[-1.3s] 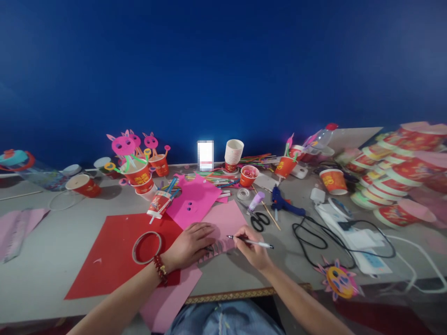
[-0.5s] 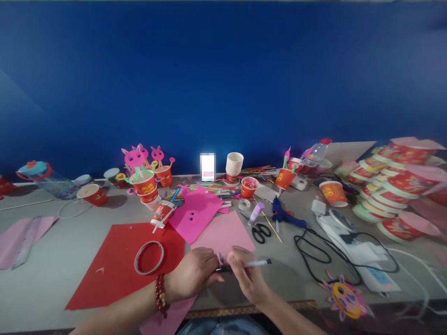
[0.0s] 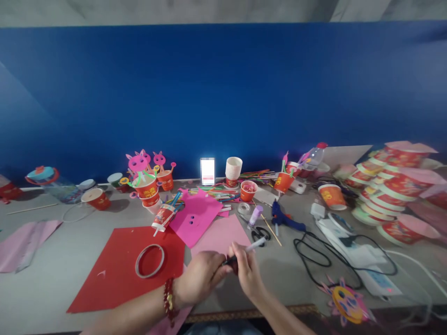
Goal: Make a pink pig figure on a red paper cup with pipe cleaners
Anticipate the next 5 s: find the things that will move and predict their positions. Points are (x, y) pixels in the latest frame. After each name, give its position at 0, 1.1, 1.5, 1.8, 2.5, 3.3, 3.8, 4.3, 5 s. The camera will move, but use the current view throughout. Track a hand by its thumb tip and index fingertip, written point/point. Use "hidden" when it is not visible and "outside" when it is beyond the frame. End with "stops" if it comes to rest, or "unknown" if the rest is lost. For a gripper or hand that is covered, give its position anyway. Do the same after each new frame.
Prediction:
black-capped white marker: (247, 249) (233, 207) stops
blue-tipped white acrylic marker: hidden hidden hidden hidden (218, 210) (223, 204) (226, 199) (234, 241) (301, 256)
magenta paper sheet: (196, 217) (199, 211) (198, 212) (196, 211) (187, 211) (187, 211) (196, 209) (195, 216) (195, 216)
left hand: (231, 265)/(225, 274) (217, 223)/(214, 210) (204, 231)/(199, 218) (202, 230)/(198, 221) (198, 225)/(196, 227) (202, 224)/(198, 223) (202, 225)/(197, 225) (217, 247)/(216, 249) (209, 279)/(201, 304)
right hand: (235, 244)/(233, 265) (241, 252)/(245, 268) (217, 223)/(215, 218) (214, 219)/(212, 215) (203, 228)/(197, 229) unknown

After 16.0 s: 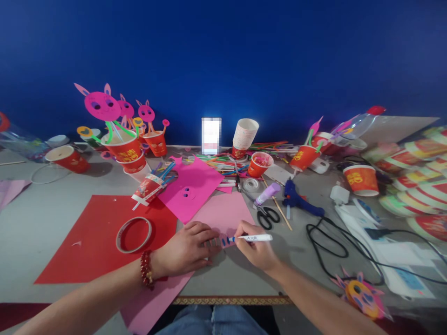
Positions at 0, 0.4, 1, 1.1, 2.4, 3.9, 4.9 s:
blue-tipped white acrylic marker: (251, 238) (251, 237) (251, 238) (252, 237) (252, 239) (254, 236) (236, 262)
left hand: (213, 262)/(223, 249) (213, 262)/(222, 249) (212, 262)/(222, 249) (213, 262)/(223, 249) (213, 262)/(223, 249) (215, 262)/(222, 245) (220, 269)/(211, 255)
right hand: (238, 236)/(240, 244) (238, 235)/(239, 242) (238, 237)/(241, 245) (238, 236)/(241, 244) (238, 239)/(242, 246) (237, 233)/(240, 236) (227, 268)/(216, 262)

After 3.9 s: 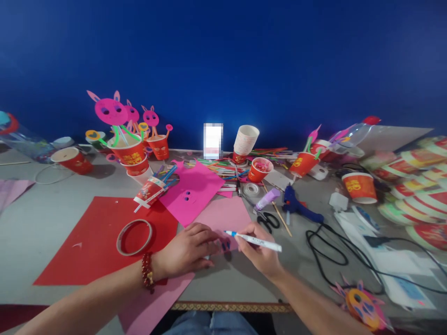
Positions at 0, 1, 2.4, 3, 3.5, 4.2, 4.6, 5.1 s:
blue-tipped white acrylic marker: (254, 241) (237, 267) (235, 197) (246, 194) stops
light pink paper sheet with leaf-shaped cutouts: (223, 219) (223, 219) (223, 219) (223, 219) (223, 219) (224, 226) (230, 217) (200, 207)
black-handled scissors: (265, 219) (265, 219) (265, 219) (265, 219) (265, 223) (280, 250) (283, 278) (275, 241)
left hand: (215, 266)/(222, 249) (220, 273)/(211, 260) (222, 197)/(219, 196) (225, 191)/(223, 188) (211, 254)/(217, 235) (209, 254)/(214, 247) (208, 231)/(208, 235) (200, 239)/(215, 233)
right hand: (237, 237)/(240, 241) (227, 272)/(216, 267) (258, 222)/(251, 210) (243, 225)/(239, 226) (270, 220)/(269, 226) (291, 263)/(291, 261) (305, 301)/(285, 286) (304, 265)/(262, 239)

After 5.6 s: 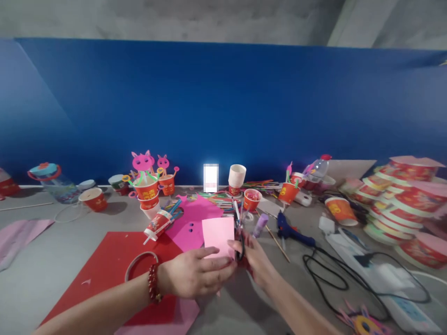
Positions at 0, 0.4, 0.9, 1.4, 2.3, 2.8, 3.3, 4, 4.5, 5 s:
light pink paper sheet with leaf-shaped cutouts: (219, 239) (233, 223) (223, 218) (221, 218) (200, 213) (204, 213) (208, 211) stops
black-handled scissors: (242, 241) (273, 231) (271, 240) (262, 236) (244, 266) (235, 261) stops
left hand: (218, 288)/(239, 285) (217, 307)/(225, 289) (230, 243)/(237, 235) (218, 240)/(219, 229) (206, 228)/(205, 241) (209, 231)/(210, 245) (210, 234)/(208, 239) (210, 235)/(209, 239) (209, 237)/(209, 237) (211, 236)/(212, 236)
right hand: (230, 242)/(231, 235) (251, 230)/(259, 225) (250, 235)/(256, 230) (244, 236)/(249, 225) (238, 273)/(246, 273) (231, 266)/(238, 271) (232, 265)/(239, 272) stops

